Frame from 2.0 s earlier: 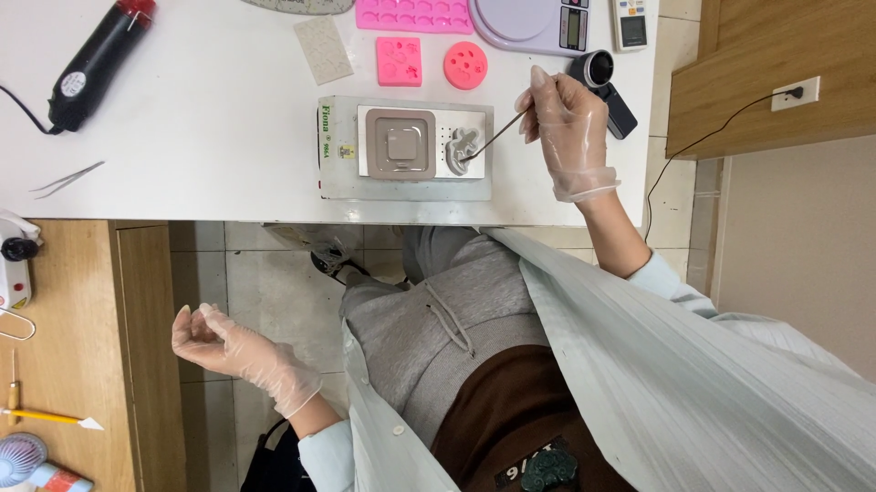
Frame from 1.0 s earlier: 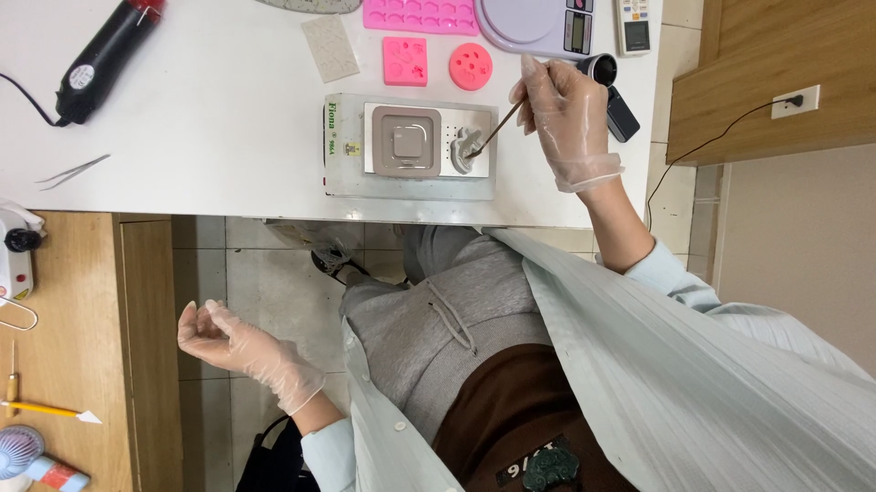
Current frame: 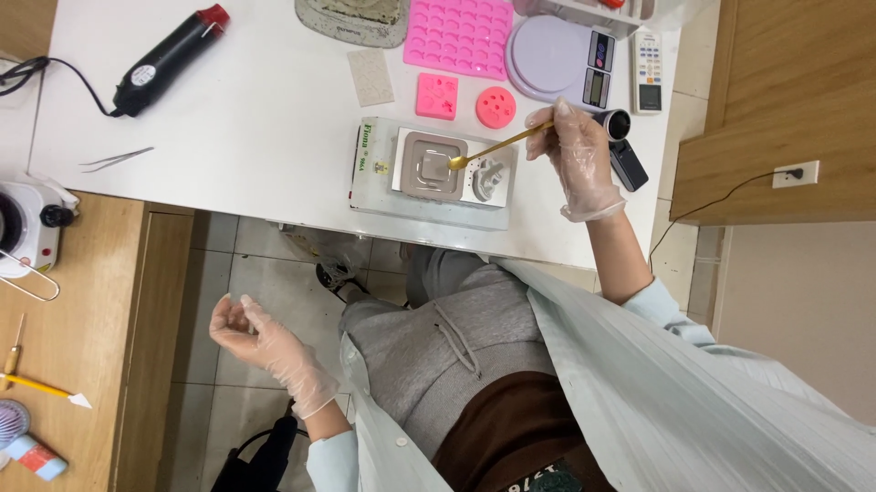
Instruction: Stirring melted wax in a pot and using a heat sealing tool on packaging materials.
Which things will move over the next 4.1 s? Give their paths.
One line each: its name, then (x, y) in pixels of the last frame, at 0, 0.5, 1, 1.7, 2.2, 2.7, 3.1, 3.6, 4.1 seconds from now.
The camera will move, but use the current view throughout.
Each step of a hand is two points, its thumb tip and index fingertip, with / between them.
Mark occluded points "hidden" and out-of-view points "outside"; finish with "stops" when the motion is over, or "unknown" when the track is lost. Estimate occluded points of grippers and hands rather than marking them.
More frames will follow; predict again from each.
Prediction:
long gold spoon: (504, 144) (301, 161) outside outside outside stops
left hand: (247, 302)/(233, 301) (234, 295)/(216, 294) (30, 359)/(20, 367) (100, 365)/(97, 363) (85, 377)/(85, 376) (112, 385)/(111, 384) (115, 369)/(111, 365) (26, 338)/(29, 325) (315, 232)/(319, 220)
right hand: (565, 102)/(533, 126) (383, 126)/(354, 138) outside outside (22, 228)/(44, 200) (41, 196)/(69, 204) (57, 200)/(78, 231) (233, 270)/(237, 277) (415, 266)/(405, 254)

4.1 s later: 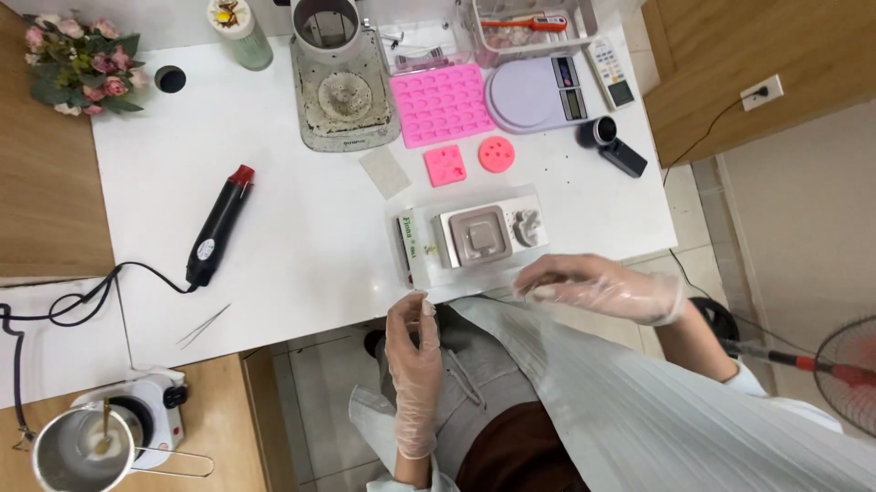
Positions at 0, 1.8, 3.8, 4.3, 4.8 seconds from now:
yellow sculpting tool with white tips: hidden outside hidden hidden (693, 214)
left hand: (426, 307)/(422, 296) outside (556, 379)/(577, 354) (622, 410)/(631, 388) (651, 433)/(674, 370)
right hand: (541, 299)/(517, 294) (274, 67)/(265, 74) unknown

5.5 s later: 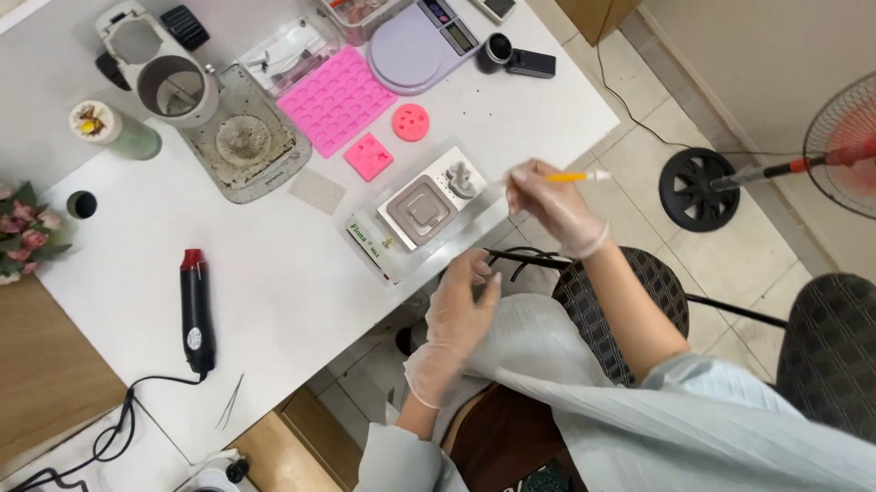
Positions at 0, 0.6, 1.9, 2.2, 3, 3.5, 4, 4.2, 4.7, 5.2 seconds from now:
yellow sculpting tool with white tips: (558, 178) (529, 170) (470, 264) (469, 264) (459, 261) (458, 261) (457, 261) (456, 261) (452, 264) (448, 271)
left hand: (502, 281)/(490, 254) (406, 221)/(354, 202) (419, 271)/(391, 237) (422, 271)/(388, 232) (421, 268)/(400, 237) (420, 268)/(399, 237) (419, 271)/(399, 239) (420, 272)/(399, 240) (419, 271)/(398, 239) (414, 275)/(388, 243)
right hand: (518, 173)/(512, 180) (496, 178)/(497, 193) (442, 254)/(444, 251) (447, 246)/(454, 257) (440, 247)/(444, 257) (439, 249)/(444, 259) (437, 249)/(443, 260) (436, 248)/(441, 260) (432, 251)/(437, 263) (426, 258)/(430, 267)

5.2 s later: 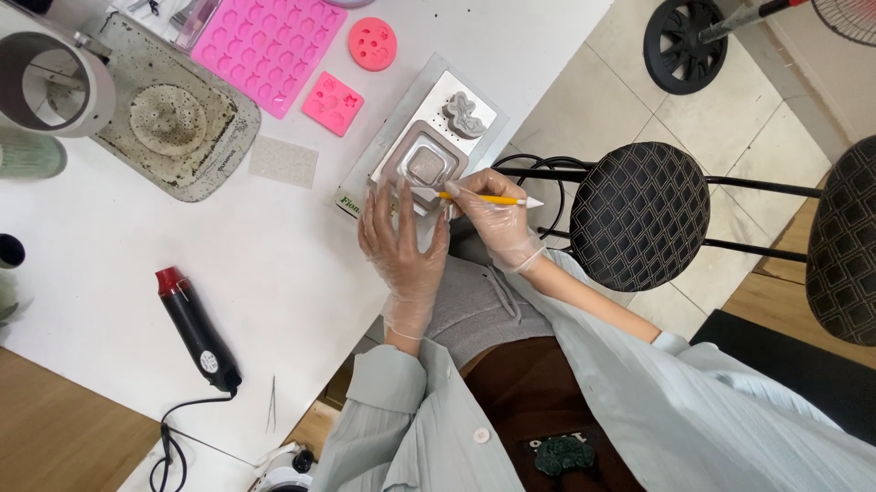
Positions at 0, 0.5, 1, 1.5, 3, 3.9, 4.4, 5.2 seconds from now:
yellow sculpting tool with white tips: (485, 198) (474, 201) (496, 214) (527, 221) (354, 360) (403, 488) outside (403, 457)
left hand: (443, 211)/(403, 181) (380, 244)/(339, 227) (376, 201)/(370, 214) (382, 192)/(372, 203) outside outside outside (365, 467)/(364, 434)
right hand: (455, 190)/(461, 198) (449, 188)/(458, 202) (474, 194)/(478, 208) (508, 196)/(507, 212) (322, 374)/(339, 372) outside/(386, 490) outside (376, 461)/(390, 458)

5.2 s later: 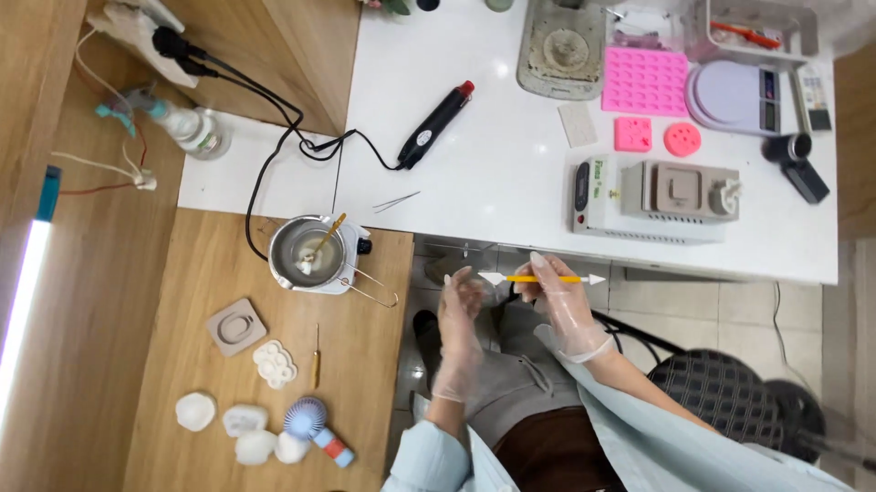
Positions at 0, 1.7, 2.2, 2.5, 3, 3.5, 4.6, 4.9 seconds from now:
yellow sculpting tool with white tips: (543, 279) (809, 255) (806, 257) outside (817, 146) (726, 112) (716, 93) (716, 93)
black handheld mini fan: (797, 164) (797, 164) (797, 164) (797, 164) (797, 164) (797, 164) (787, 195) (854, 170)
right hand: (535, 258)/(525, 274) (840, 234)/(799, 256) (847, 244)/(786, 255) outside/(866, 210) (808, 147)/(809, 153) (732, 117)/(740, 116) (777, 197)/(798, 195) (866, 162)/(840, 160)

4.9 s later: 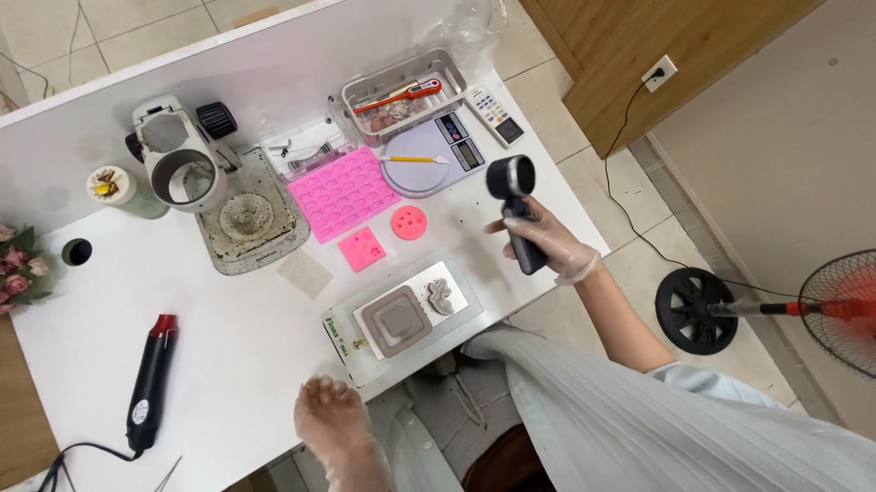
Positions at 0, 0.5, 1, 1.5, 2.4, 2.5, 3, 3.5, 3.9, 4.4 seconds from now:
black handheld mini fan: (517, 210) (429, 290) (424, 278) (446, 245) (469, 270) (466, 274) (450, 311) (457, 325) (448, 331) (454, 321)
left hand: (305, 395)/(314, 386) (390, 273)/(382, 241) (385, 207)/(403, 217) (358, 260)/(377, 241) (329, 354)/(329, 343) (330, 355)/(329, 344) (348, 361)/(341, 350) (361, 346)/(351, 333) (376, 342)/(367, 335) (379, 331)/(362, 310)
right hand: (512, 214)/(504, 205) (433, 296)/(422, 273) (434, 281)/(423, 292) (454, 275)/(452, 265) (485, 290)/(484, 249) (483, 296)/(483, 254) (468, 331)/(480, 289) (477, 334)/(497, 303) stops

